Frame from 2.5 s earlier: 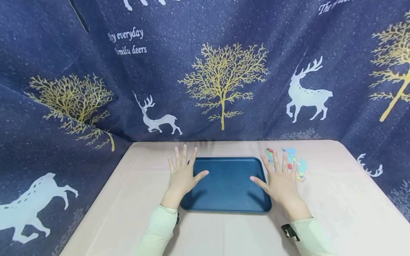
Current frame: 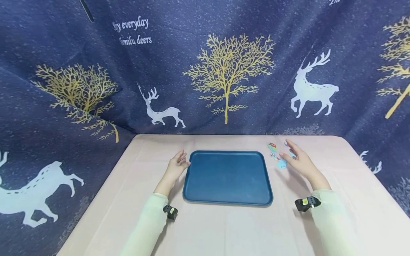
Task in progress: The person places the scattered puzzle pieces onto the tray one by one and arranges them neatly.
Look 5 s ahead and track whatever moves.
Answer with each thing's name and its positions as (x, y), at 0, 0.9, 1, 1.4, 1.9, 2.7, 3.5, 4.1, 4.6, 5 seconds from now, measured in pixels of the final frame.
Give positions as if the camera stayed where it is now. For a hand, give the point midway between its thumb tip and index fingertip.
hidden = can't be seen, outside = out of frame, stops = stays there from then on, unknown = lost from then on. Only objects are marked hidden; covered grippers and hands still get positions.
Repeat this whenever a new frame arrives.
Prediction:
light blue puzzle piece: (282, 164) (282, 164) (282, 164) (282, 164) (281, 163) (281, 161) (264, 150) (247, 146) (228, 146) (219, 147)
left hand: (185, 156) (187, 165) stops
right hand: (284, 146) (284, 160) (283, 161) (281, 163) (280, 163) (281, 161) (264, 149) (246, 145) (228, 145) (218, 146)

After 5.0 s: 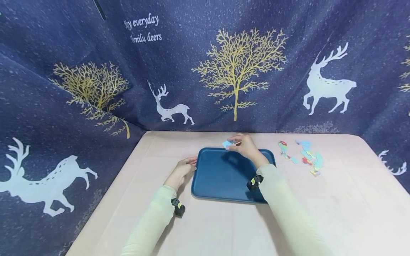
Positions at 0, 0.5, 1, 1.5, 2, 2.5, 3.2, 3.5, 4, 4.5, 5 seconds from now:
light blue puzzle piece: (227, 144) (215, 149) (205, 152) (205, 154) stops
right hand: (227, 144) (215, 148) (204, 152) (204, 154) (203, 157) (204, 156) (204, 156) (205, 153) (222, 140) (248, 132) (269, 130)

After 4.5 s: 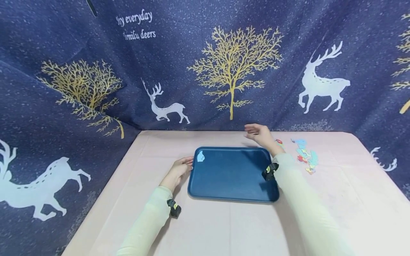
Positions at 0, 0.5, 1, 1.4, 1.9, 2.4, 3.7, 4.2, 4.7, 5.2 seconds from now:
red and green rainbow puzzle piece: (279, 142) (279, 142) (279, 142) (279, 142) (279, 143) (279, 142) (279, 140) (276, 137) (269, 132) (254, 129)
right hand: (245, 131) (265, 129) (277, 134) (279, 140) (278, 142) (279, 141) (281, 138) (279, 134) (271, 130) (256, 127)

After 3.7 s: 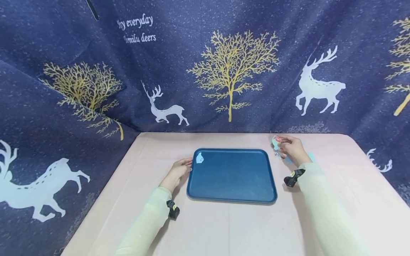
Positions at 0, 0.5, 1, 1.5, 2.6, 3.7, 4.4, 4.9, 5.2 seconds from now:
red and green rainbow puzzle piece: (277, 142) (274, 138) (266, 134) (252, 130) (218, 142) (209, 154) stops
right hand: (279, 140) (277, 136) (269, 132) (254, 129) (220, 141) (209, 154) (208, 155) stops

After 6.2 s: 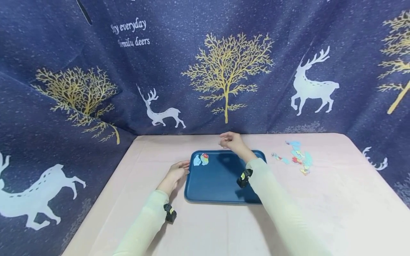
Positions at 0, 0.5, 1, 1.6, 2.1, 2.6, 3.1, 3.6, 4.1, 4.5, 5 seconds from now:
long pale blue patterned puzzle piece: (281, 158) (281, 158) (281, 158) (281, 158) (281, 158) (280, 158) (279, 158) (279, 157) (279, 155) (275, 151) (266, 144)
right hand: (219, 140) (241, 134) (265, 137) (279, 148) (281, 156) (281, 156) (279, 158) (279, 155) (280, 153) (277, 147) (268, 141)

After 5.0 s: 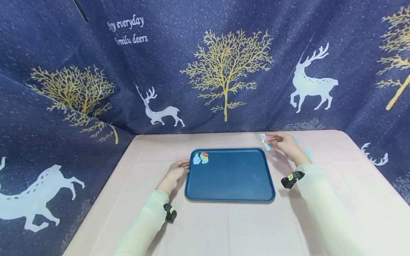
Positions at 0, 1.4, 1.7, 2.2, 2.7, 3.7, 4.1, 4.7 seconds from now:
long pale blue patterned puzzle piece: (266, 142) (229, 145) (223, 147) (214, 153) (213, 157) stops
right hand: (268, 139) (231, 142) (225, 144) (217, 150) (213, 154) (213, 156) (213, 157) (220, 145)

